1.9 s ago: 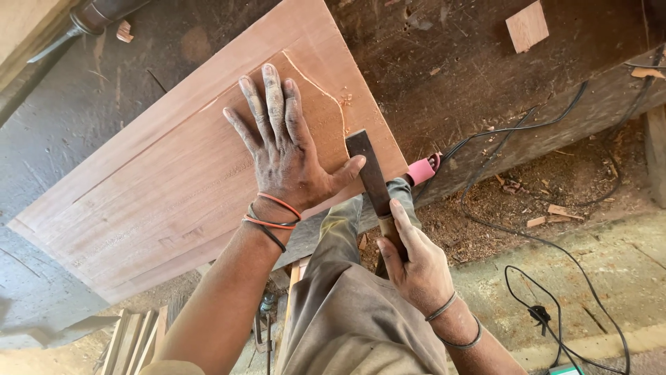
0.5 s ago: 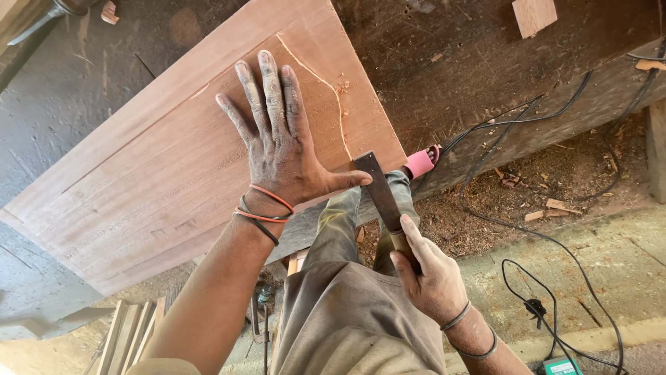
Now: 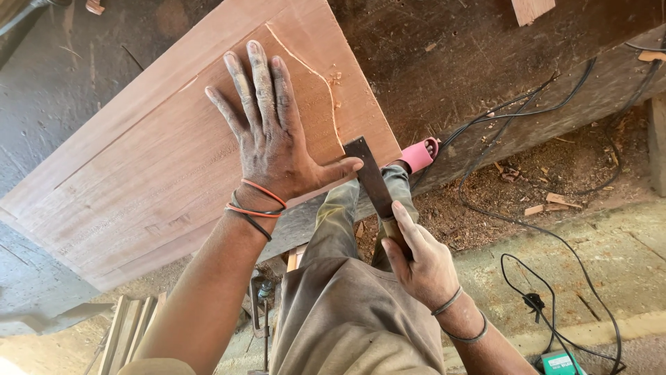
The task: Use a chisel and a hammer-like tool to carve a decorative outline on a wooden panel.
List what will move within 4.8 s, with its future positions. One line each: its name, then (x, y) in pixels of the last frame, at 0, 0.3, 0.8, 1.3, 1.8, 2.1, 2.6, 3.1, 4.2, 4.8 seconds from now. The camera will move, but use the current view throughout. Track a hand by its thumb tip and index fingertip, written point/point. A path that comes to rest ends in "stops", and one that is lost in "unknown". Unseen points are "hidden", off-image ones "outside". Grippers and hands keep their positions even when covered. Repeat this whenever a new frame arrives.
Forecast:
wide chisel with yellow wooden handle: (388, 217) (390, 223) (391, 222) (391, 224) (390, 222) (393, 226) (391, 221) (393, 222) (394, 219) (504, 216)
carved wooden panel: (206, 149) (203, 150) (203, 150) (201, 149) (201, 149) (201, 150) (202, 150) (203, 151) (201, 149) (185, 167)
left hand: (361, 169)/(272, 60) (363, 173)/(272, 62) (360, 171)/(271, 62) (360, 170)/(271, 62) (361, 169)/(270, 62) (361, 174)/(271, 63) (361, 169)/(269, 60) (362, 171)/(271, 61) (360, 170)/(269, 61) (352, 170)/(288, 70)
right hand: (388, 245)/(399, 204) (391, 249)/(401, 210) (392, 247)/(401, 208) (392, 247)/(401, 207) (392, 246)/(401, 205) (393, 250)/(403, 209) (391, 244)/(401, 204) (394, 246)/(404, 205) (396, 243)/(404, 201) (482, 266)/(519, 196)

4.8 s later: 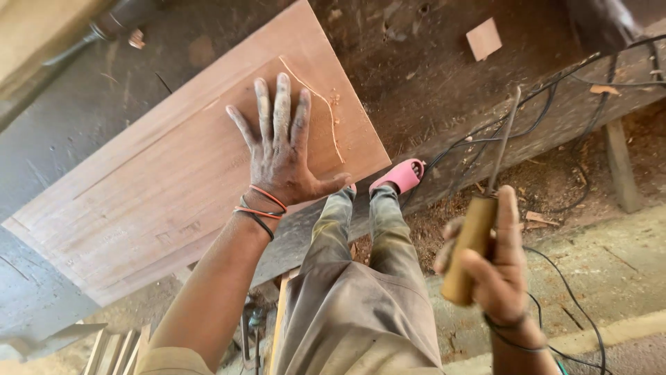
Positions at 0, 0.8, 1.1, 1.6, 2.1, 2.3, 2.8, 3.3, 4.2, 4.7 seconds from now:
wide chisel with yellow wooden handle: (483, 208) (476, 273) (396, 233) (374, 221) (356, 228) (372, 222) (412, 238) (374, 233) (397, 237) (364, 216)
carved wooden panel: (208, 169) (157, 184) (158, 170) (155, 165) (153, 161) (152, 162) (153, 162) (153, 157) (146, 157) (151, 150)
left hand: (352, 174)/(300, 88) (297, 138)/(282, 93) (290, 133)/(277, 90) (287, 131)/(276, 87) stops
right hand: (467, 252)/(495, 191) (413, 263)/(445, 232) (340, 224)/(367, 201) (323, 210)/(354, 187) (311, 212)/(338, 192) (326, 186)/(350, 183) (365, 196)/(396, 194) (329, 192)/(352, 191) (355, 188)/(371, 192) (318, 177)/(349, 173)

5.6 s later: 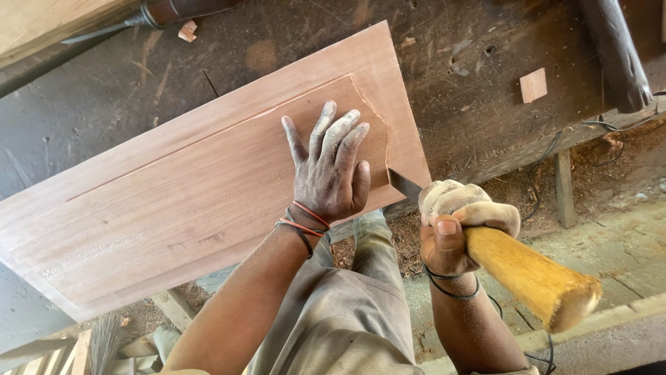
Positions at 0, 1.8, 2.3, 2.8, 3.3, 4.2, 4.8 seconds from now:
wide chisel with yellow wooden handle: (491, 250) (499, 242) (491, 239) (486, 236) (471, 235) (494, 230) (481, 227)
right hand: (447, 218)/(471, 214) (454, 213)/(476, 207) (442, 209)/(467, 204) (436, 208)/(460, 202) (418, 201)/(445, 196) (445, 200)/(467, 194) (428, 198)/(453, 192)

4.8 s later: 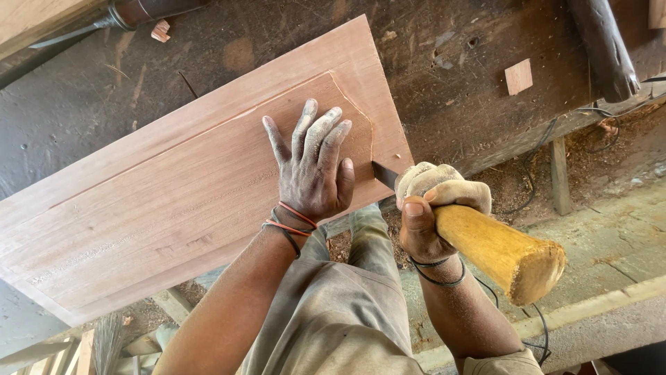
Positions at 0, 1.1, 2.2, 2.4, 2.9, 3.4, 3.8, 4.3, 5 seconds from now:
wide chisel with yellow wooden handle: (466, 230) (584, 247) (401, 244) (401, 247) (402, 245) (427, 237) (470, 283) (603, 271) (469, 203)
carved wooden panel: (211, 183) (255, 186) (245, 187) (249, 183) (255, 181) (259, 176) (255, 199) (231, 209) (219, 217)
left hand: (343, 161)/(345, 123) (356, 161)/(357, 127) (394, 211)/(349, 122) (394, 208)/(350, 122) (395, 207)/(351, 123) (396, 205)/(356, 125) (378, 188)/(354, 132) (348, 190)/(342, 150) (342, 189)/(334, 154)
right hand: (413, 201)/(439, 194) (555, 249)/(551, 229) (403, 271)/(413, 232) (401, 273)/(411, 234) (402, 271)/(412, 232) (421, 268)/(437, 227) (473, 306)/(473, 246) (530, 273)/(561, 253) (416, 213)/(424, 203)

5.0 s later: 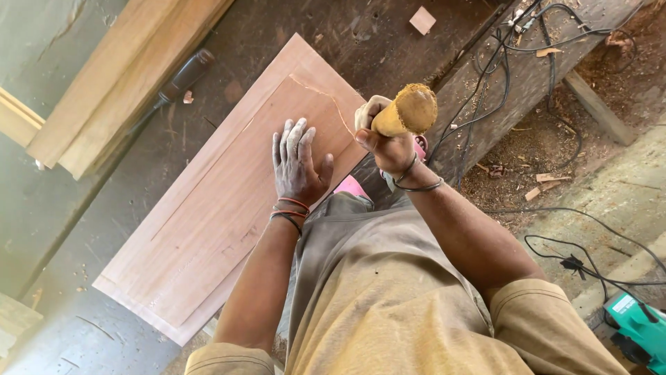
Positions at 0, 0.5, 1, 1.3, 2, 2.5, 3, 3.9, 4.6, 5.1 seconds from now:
wide chisel with yellow wooden handle: (398, 117) (391, 113) (386, 135) (439, 135) (611, 95) (665, 24) (498, 61) (408, 151) (400, 155) (400, 156)
carved wooden panel: (239, 190) (234, 189) (230, 193) (225, 205) (231, 196) (231, 207) (218, 228) (234, 179) (249, 172) (250, 173)
left hand: (328, 156)/(311, 128) (326, 155)/(311, 129) (326, 154)/(312, 128) (327, 159)/(311, 131) (361, 173)/(356, 138) (361, 189)/(361, 172) (365, 215)/(324, 201) (291, 111)/(272, 90) stops
right hand: (357, 134)/(369, 131) (353, 131)/(365, 127) (345, 138)/(360, 138) (397, 117)/(408, 118) (558, 124)/(567, 86) outside/(587, 30) (525, 94)/(498, 26) (423, 163)/(409, 136) (412, 166)/(398, 140) (415, 170)/(401, 143)

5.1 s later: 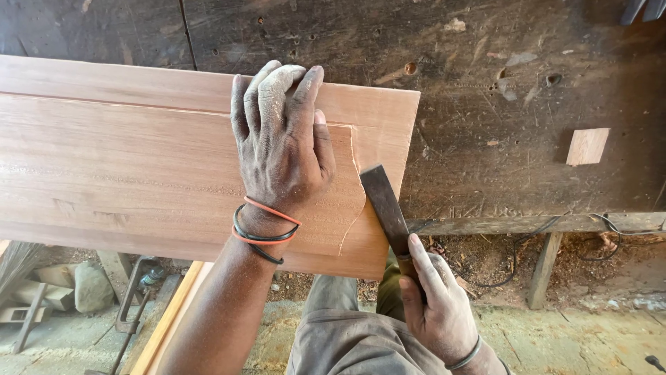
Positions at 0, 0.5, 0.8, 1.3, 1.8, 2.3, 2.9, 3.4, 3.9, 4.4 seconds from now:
wide chisel with yellow wooden handle: (403, 252) (404, 259) (402, 257) (400, 257) (399, 249) (400, 254) (396, 245) (398, 250) (395, 243) (393, 233)
carved wooden panel: (193, 169) (189, 171) (185, 170) (185, 169) (186, 169) (181, 170) (176, 169) (170, 168) (165, 166) (162, 162)
right hand: (406, 281)/(415, 239) (405, 282)/(416, 241) (404, 283)/(415, 241) (404, 285)/(416, 244) (401, 278)/(413, 236) (401, 278)/(413, 236) (399, 271)/(412, 228) (398, 273)/(412, 228) (397, 271)/(410, 224) (394, 266)/(410, 219)

